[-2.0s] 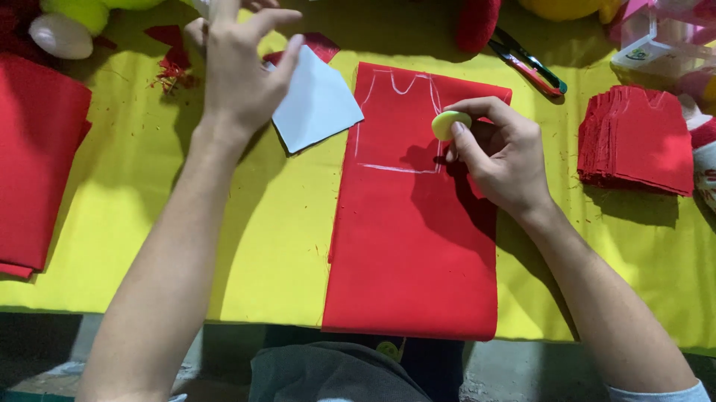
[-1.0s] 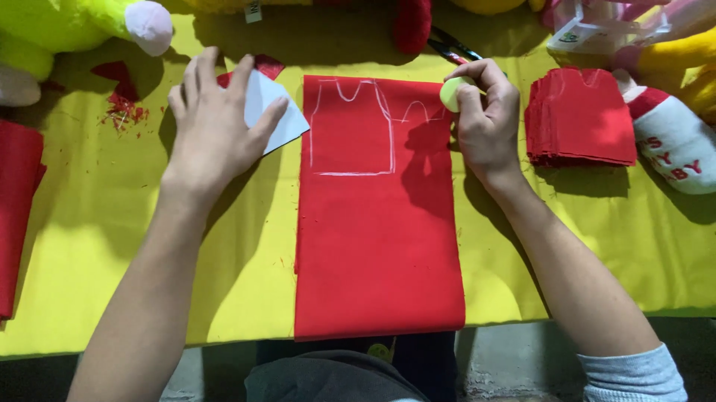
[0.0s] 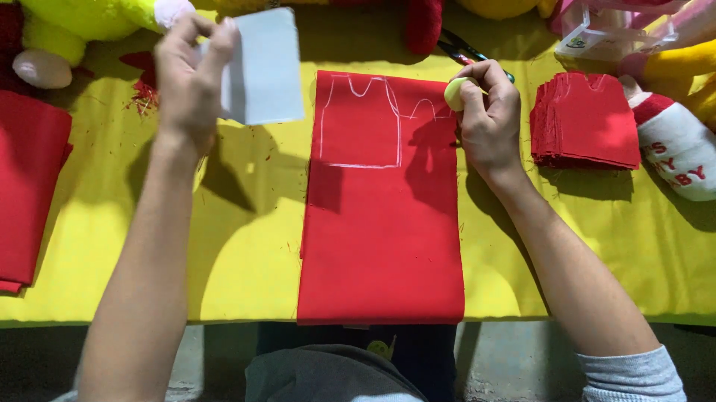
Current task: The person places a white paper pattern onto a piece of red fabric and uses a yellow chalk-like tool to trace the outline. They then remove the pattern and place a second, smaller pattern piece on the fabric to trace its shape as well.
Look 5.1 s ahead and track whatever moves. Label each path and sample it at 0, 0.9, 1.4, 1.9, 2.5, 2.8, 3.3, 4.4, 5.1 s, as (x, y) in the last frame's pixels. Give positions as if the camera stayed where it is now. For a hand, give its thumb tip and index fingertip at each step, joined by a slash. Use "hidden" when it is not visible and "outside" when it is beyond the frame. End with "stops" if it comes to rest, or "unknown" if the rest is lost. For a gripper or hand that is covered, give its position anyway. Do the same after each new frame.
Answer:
white paper vest pattern: (257, 67) (417, 113) (408, 211) (418, 213) (425, 216) (415, 180) (416, 198) (410, 212) (411, 214)
round yellow tailor's chalk: (458, 94) (493, 106) (511, 163) (483, 172) (482, 169) (505, 158) hidden (493, 153) (489, 145)
left hand: (228, 23)/(223, 46) (373, 124)/(365, 75) (405, 204)/(413, 160) (445, 300)/(433, 214) (437, 263)/(428, 206) (404, 188)/(381, 146) (455, 240)/(430, 182) (420, 254)/(431, 204) (423, 255)/(432, 198)
right hand: (467, 82)/(456, 83) (438, 101)/(441, 114) (464, 165)/(460, 157) (437, 201)/(433, 167) (441, 205)/(449, 171) (456, 174)/(478, 172) (479, 134)/(469, 159) (451, 148)/(459, 159) (454, 131)/(456, 123)

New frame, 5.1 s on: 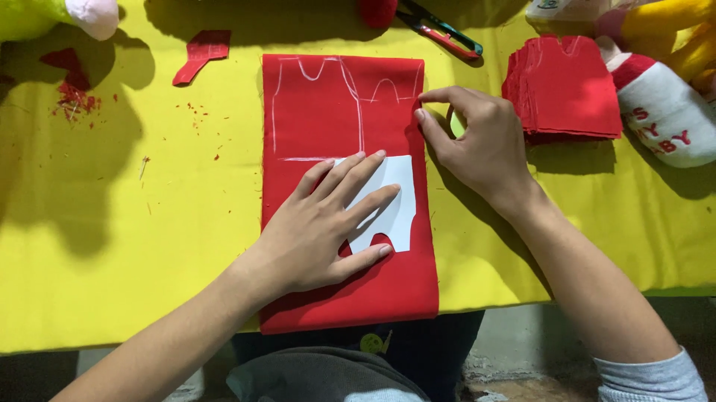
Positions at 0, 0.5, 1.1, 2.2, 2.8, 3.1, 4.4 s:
white paper vest pattern: (378, 205) (383, 210) (385, 208) (395, 205) (390, 200) stops
left hand: (392, 250)/(399, 186) (397, 248)/(402, 188) (398, 245)/(403, 186) (426, 285)/(409, 198) (411, 266)/(398, 192) (407, 262)/(397, 190) (414, 267)/(411, 198)
right hand: (418, 111)/(422, 101) (420, 100)/(422, 103) (404, 137)/(428, 154) (408, 195)/(401, 159) (418, 194)/(414, 148) (418, 197)/(417, 149) (421, 197)/(425, 154)

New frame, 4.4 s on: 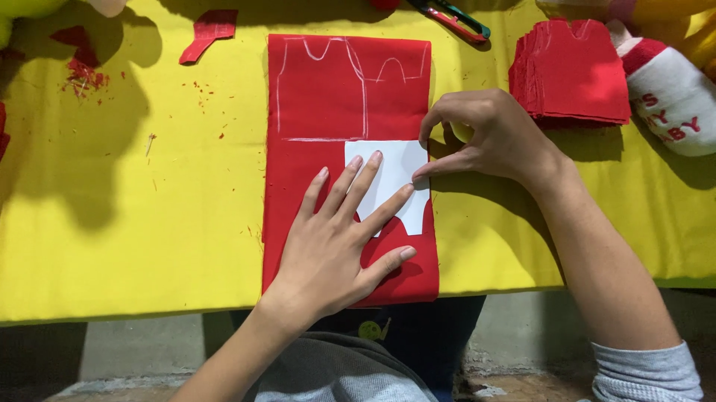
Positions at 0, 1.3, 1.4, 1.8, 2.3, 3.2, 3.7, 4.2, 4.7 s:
round yellow tailor's chalk: hidden (454, 110) (448, 111) (430, 124) stops
right hand: (422, 183)/(427, 141) (457, 110)/(419, 79) (438, 120)/(421, 63) (428, 130)/(425, 119) stops

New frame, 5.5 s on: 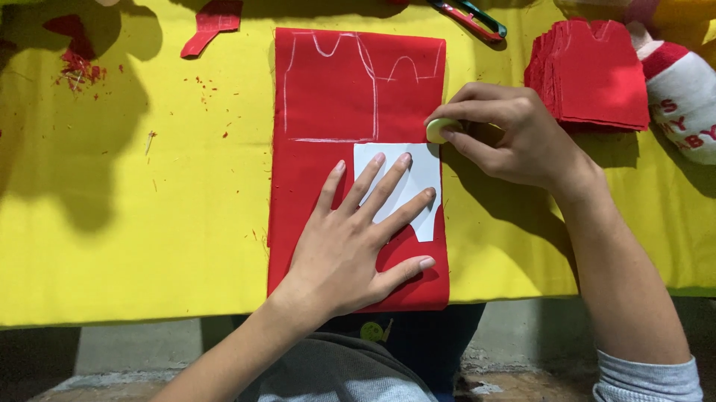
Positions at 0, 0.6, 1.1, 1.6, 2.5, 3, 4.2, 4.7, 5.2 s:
round yellow tailor's chalk: (442, 131) (418, 133) (372, 132) (344, 119) (452, 130) (453, 141) (466, 122) (461, 132) (459, 133)
left hand: (431, 264)/(432, 188) (433, 267)/(432, 186) (430, 267)/(425, 190) (429, 267)/(426, 189) (431, 268)/(433, 190) (429, 247)/(423, 171) (413, 236)/(430, 164) stops
right hand: (441, 137)/(429, 118) (428, 143)/(412, 122) (375, 145)/(364, 127) (351, 122)/(335, 114) (447, 131)/(447, 109) (445, 136)/(446, 128) (469, 119)/(470, 101) (455, 135)/(451, 113) (453, 137)/(460, 119)

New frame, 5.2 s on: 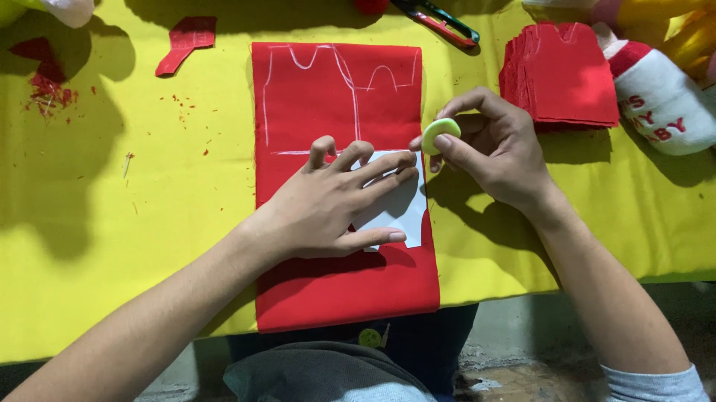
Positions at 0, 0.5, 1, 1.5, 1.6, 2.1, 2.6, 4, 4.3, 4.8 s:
round yellow tailor's chalk: (440, 136) (442, 133) (441, 126) (437, 129) (447, 124) (438, 146) (435, 152) (441, 208) (447, 198) (434, 215)
left hand: (401, 240)/(412, 165) (402, 238)/(413, 164) (402, 239)/(413, 162) (401, 238)/(416, 161) (400, 239)/(413, 164) (400, 242)/(415, 166) (401, 242)/(415, 165) (401, 241)/(431, 186) (400, 240)/(428, 187) (398, 238)/(425, 188)
right hand: (434, 140)/(440, 123) (433, 141)/(427, 119) (435, 131)/(450, 108) (431, 139)/(434, 123) (434, 132)/(439, 97) (425, 138)/(433, 129) (426, 133)/(433, 139) (433, 196)/(441, 200) (438, 201)/(446, 186) (440, 231)/(435, 218)

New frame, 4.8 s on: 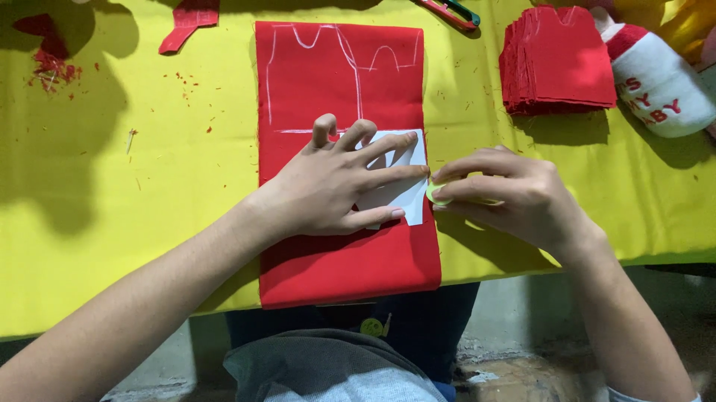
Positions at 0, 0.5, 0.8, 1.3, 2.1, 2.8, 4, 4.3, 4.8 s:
round yellow tailor's chalk: (436, 192) (436, 193) (435, 194) (433, 207) (437, 219) (428, 226) (428, 216) (420, 221) (415, 219)
left hand: (401, 216)/(427, 167) (402, 217)/(427, 168) (402, 217)/(428, 168) (402, 217)/(428, 168) (403, 219)/(429, 170) (399, 208)/(429, 171) (397, 196)/(424, 172) stops
right hand: (443, 209)/(438, 195) (443, 204)/(436, 195) (442, 205)/(435, 192) (445, 221)/(432, 207) (444, 228)/(435, 213) (438, 235)/(423, 220) (416, 217)/(424, 209) (412, 219)/(418, 216) (404, 218)/(416, 226)

